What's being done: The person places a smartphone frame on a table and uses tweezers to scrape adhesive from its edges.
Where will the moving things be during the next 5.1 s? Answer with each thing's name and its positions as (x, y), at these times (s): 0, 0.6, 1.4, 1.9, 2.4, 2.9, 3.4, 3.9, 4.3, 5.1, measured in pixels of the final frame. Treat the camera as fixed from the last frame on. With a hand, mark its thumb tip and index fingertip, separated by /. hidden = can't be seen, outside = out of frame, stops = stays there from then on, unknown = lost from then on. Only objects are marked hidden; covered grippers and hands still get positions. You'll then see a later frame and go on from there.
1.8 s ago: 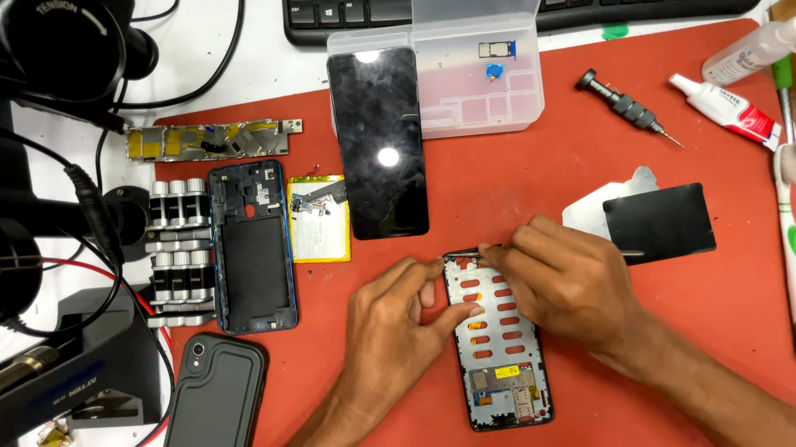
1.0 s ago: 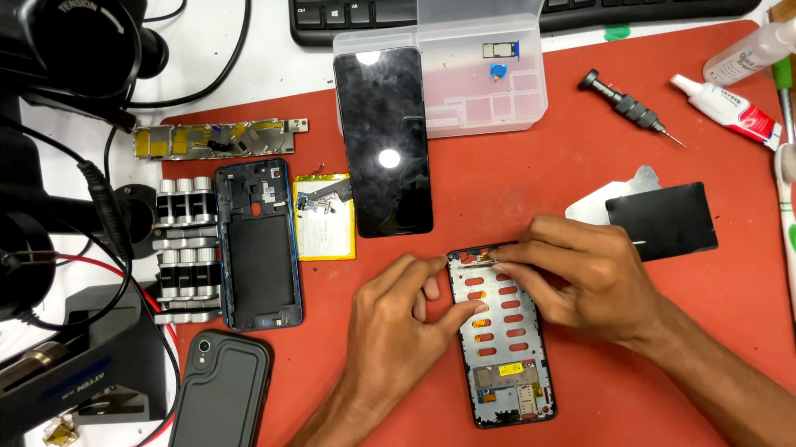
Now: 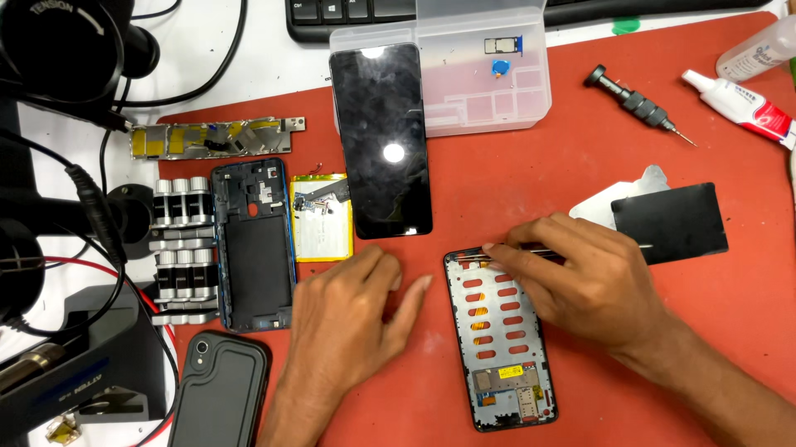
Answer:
metal tweezers: (550, 252) (543, 259) (549, 247) (542, 219) (531, 218) (536, 221) (536, 222) (539, 225) (537, 233) (538, 225)
left hand: (425, 275)/(381, 300) (470, 302)/(426, 280) (468, 298)/(443, 267) (464, 296)/(450, 280) (468, 298)/(447, 276) (470, 297)/(447, 277) (466, 298)/(447, 276) (470, 299)/(412, 297) (469, 298)/(408, 307) (465, 299)/(412, 310)
right hand: (513, 244)/(494, 252) (496, 253)/(482, 252) (510, 239)/(487, 245) (502, 226)/(473, 239) (497, 226)/(476, 244) (505, 231)/(478, 241) (506, 232)/(476, 241) (494, 236)/(481, 248) (484, 241)/(483, 256) (505, 232)/(481, 249)

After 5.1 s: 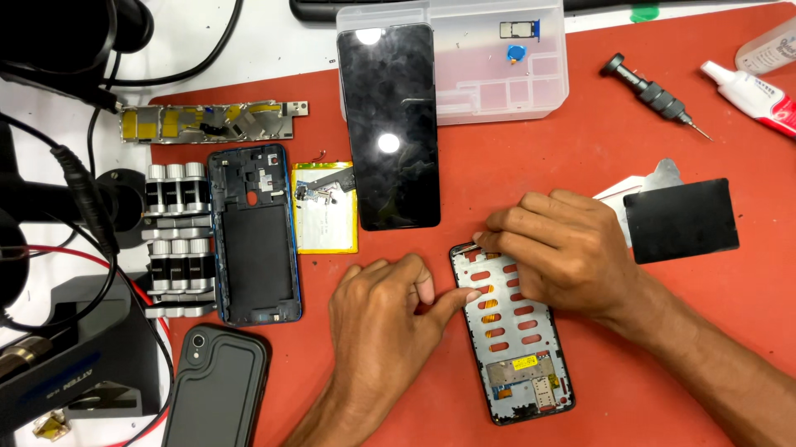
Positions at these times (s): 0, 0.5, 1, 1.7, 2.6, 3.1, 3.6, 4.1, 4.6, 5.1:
metal tweezers: (550, 219) (551, 224) (553, 226) (556, 230) (555, 236) stops
right hand: (514, 225)/(489, 243) (499, 227)/(498, 249) (511, 229)/(493, 248) (519, 242)/(494, 257) (514, 243)/(490, 257) (530, 253)/(494, 273) (529, 253)/(489, 267) (515, 242)/(491, 261) (509, 241)/(492, 258) (528, 245)/(494, 257)

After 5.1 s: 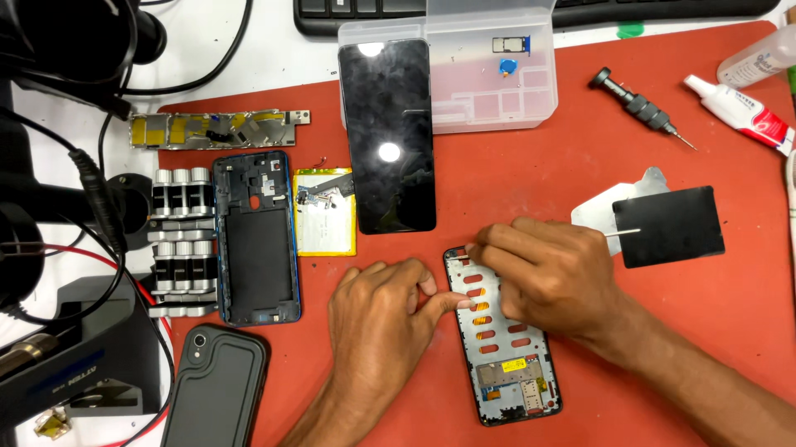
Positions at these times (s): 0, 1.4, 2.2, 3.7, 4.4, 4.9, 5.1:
smartphone frame with slotted metal plate: (501, 333) (503, 339) (503, 339) (491, 340) (456, 317) stops
metal tweezers: (547, 243) (544, 251) (543, 244) (568, 256) (558, 290) stops
left hand: (473, 298)/(421, 300) (442, 254)/(440, 272) (417, 241)/(388, 288) (494, 333)/(468, 291) (498, 353)/(456, 258) (484, 352)/(452, 259) (482, 354)/(451, 263)
right hand: (519, 249)/(486, 260) (501, 233)/(487, 230) (500, 232)/(488, 233) (508, 256)/(521, 261) (517, 276)/(537, 281) (519, 267)/(534, 272) (525, 262)/(537, 277)

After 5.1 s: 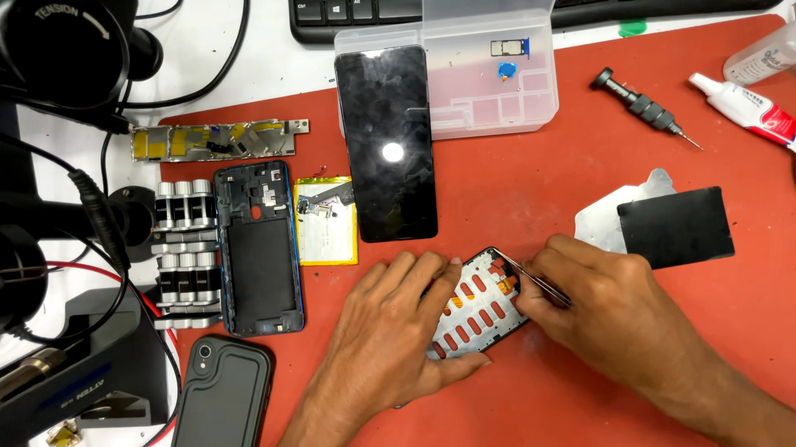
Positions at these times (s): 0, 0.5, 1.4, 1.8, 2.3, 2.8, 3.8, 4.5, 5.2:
metal tweezers: (562, 298) (592, 243) (594, 231) (592, 231) (590, 232) (585, 239) stops
right hand: (529, 270)/(541, 284) (541, 246)/(528, 246) (545, 238)/(529, 237) (543, 235)/(528, 236) (533, 241)/(524, 236) (532, 247)/(523, 246) (532, 242)/(528, 241) (533, 247)/(525, 240) (534, 237)/(527, 238)

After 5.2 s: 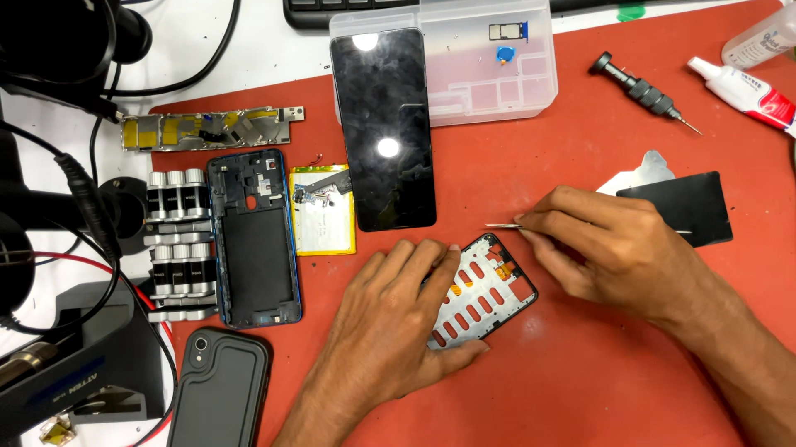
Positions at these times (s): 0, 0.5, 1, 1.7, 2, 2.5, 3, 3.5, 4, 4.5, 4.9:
smartphone frame with slotted metal plate: (454, 313) (448, 312) (449, 312) (447, 313) (445, 312) (446, 311) (463, 305) (469, 302) (468, 302) stops
metal tweezers: (587, 228) (594, 254) (591, 240) (574, 248) (565, 250) (553, 249) (567, 248) (559, 252) (554, 256) (539, 290) (552, 276)
left hand: (485, 349)/(454, 256) (460, 373)/(442, 267) (452, 366)/(442, 277) (447, 363)/(441, 279) (447, 363)/(440, 282) (445, 367)/(422, 286) (466, 353)/(452, 270) (418, 370)/(392, 284) (414, 369)/(381, 295) (430, 286)/(438, 301) (411, 298)/(406, 308)
right hand: (532, 224)/(525, 225) (534, 255)/(535, 253) (531, 252)/(530, 248) (514, 253)/(528, 268) (517, 258)/(509, 254) (512, 259)/(487, 256) (513, 260)/(504, 248) (501, 259)/(504, 255) (504, 257)/(502, 252) (494, 300)/(480, 283) (507, 285)/(491, 276)

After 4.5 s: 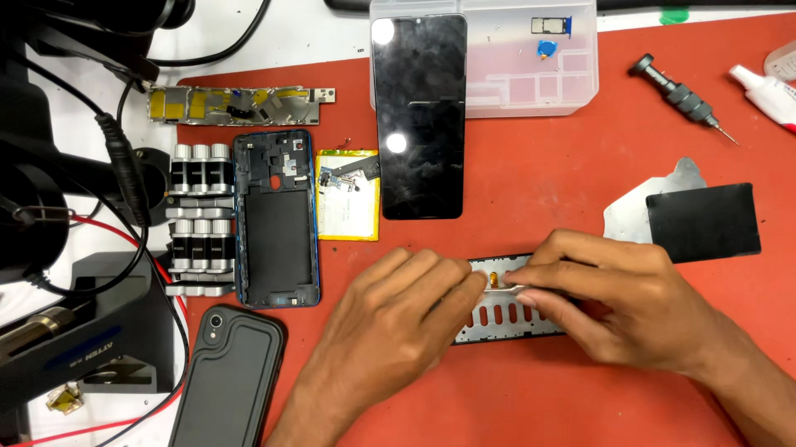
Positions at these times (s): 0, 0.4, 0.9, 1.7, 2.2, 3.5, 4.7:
smartphone frame with slotted metal plate: (493, 299) (493, 299) (493, 299) (485, 301) (485, 301) (507, 291) (508, 289)
metal tweezers: (572, 288) (586, 275) (589, 255) (581, 257) (580, 254) (564, 257) (584, 251)
left hand: (462, 276)/(468, 292) (441, 287)/(435, 297) (396, 267)/(359, 271) (430, 360)/(394, 280) (429, 356)/(401, 277) (447, 345)/(408, 281) (449, 343)/(411, 281)
right hand: (523, 295)/(510, 277) (539, 281)/(522, 271) (528, 251)/(535, 253) (523, 258)/(528, 259) (519, 260)/(522, 256) (506, 252)/(521, 264) (543, 258)/(519, 246)

